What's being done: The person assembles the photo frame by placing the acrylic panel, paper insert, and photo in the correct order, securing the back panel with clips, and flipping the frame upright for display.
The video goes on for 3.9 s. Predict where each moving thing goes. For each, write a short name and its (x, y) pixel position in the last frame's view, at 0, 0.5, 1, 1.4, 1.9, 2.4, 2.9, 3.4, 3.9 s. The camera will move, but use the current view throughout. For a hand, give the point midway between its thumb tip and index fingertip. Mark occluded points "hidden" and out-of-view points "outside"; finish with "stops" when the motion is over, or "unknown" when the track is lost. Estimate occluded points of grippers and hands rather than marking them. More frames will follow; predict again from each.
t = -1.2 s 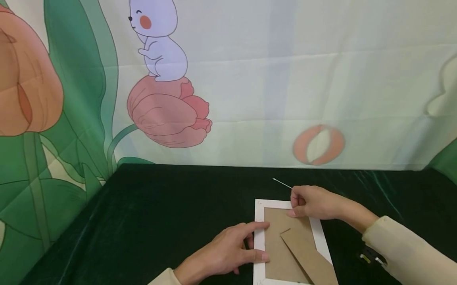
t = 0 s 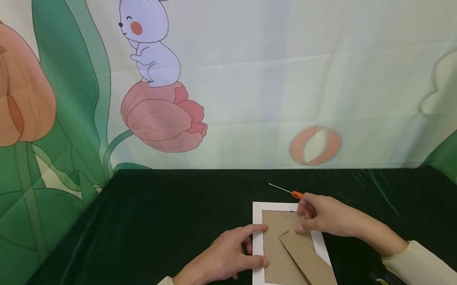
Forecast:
left hand: (265, 236) (266, 236) (266, 235) (265, 232) (266, 230) (281, 244) (287, 246) (293, 248) (295, 246)
right hand: (293, 216) (314, 254) (314, 253) (315, 251) (315, 250) (315, 249) (316, 249) (315, 250) (314, 227)

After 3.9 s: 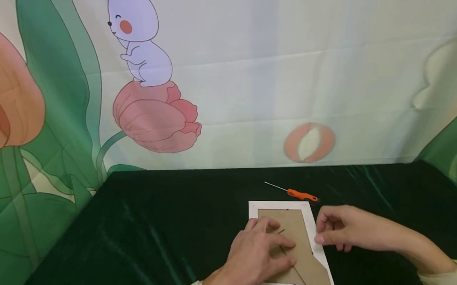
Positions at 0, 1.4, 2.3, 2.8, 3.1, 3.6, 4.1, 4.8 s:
orange-handled screwdriver: (292, 192) (293, 191) (293, 191) (300, 185) (314, 185) (335, 195) (339, 207) (353, 237)
right hand: (310, 224) (297, 191) (295, 191) (304, 184) (318, 183) (334, 192) (337, 204) (350, 226)

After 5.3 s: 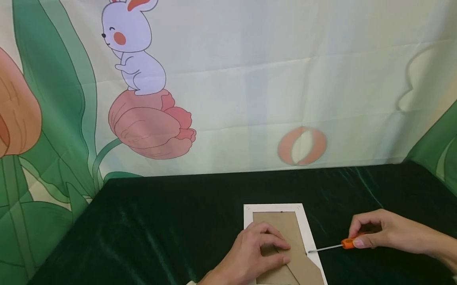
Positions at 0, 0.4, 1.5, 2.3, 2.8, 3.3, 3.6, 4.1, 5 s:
left hand: (285, 245) (285, 245) (285, 245) (286, 245) (286, 245) (286, 248) (286, 250) (286, 251) (292, 256)

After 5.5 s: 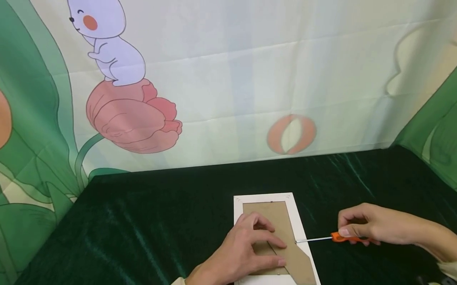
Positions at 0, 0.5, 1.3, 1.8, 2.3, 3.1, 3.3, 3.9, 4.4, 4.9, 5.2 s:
orange-handled screwdriver: (336, 237) (337, 236) (338, 234) (337, 238) (337, 238) (335, 232) (334, 229) (337, 218) (313, 193) (301, 189) (300, 192)
right hand: (335, 225) (334, 226) (334, 227) (335, 228) (334, 227) (332, 225) (330, 222) (331, 214) (311, 190) (300, 185) (299, 187)

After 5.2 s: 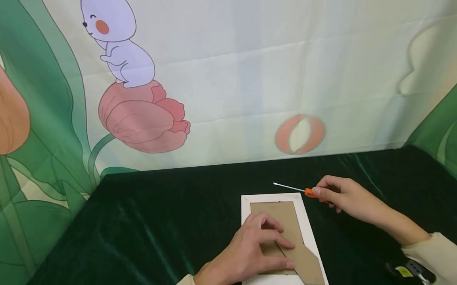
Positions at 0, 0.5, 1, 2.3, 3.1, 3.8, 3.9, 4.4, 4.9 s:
orange-handled screwdriver: (309, 192) (311, 194) (316, 198) (314, 205) (314, 202) (316, 201) (315, 201) (316, 204) (316, 206)
right hand: (308, 188) (310, 191) (314, 192) (309, 200) (310, 197) (312, 194) (312, 194) (313, 198) (312, 200)

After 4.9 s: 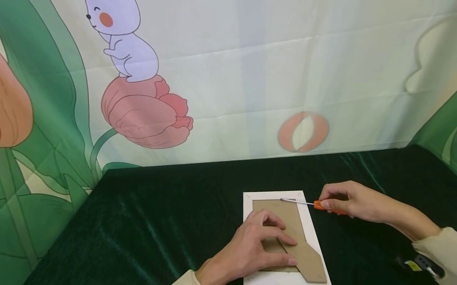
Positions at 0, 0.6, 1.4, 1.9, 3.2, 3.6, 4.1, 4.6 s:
orange-handled screwdriver: (318, 205) (319, 204) (319, 206) (318, 205) (322, 203) (317, 197) (296, 200) (288, 210)
right hand: (314, 199) (314, 199) (314, 201) (313, 201) (313, 199) (309, 196) (291, 200) (283, 209)

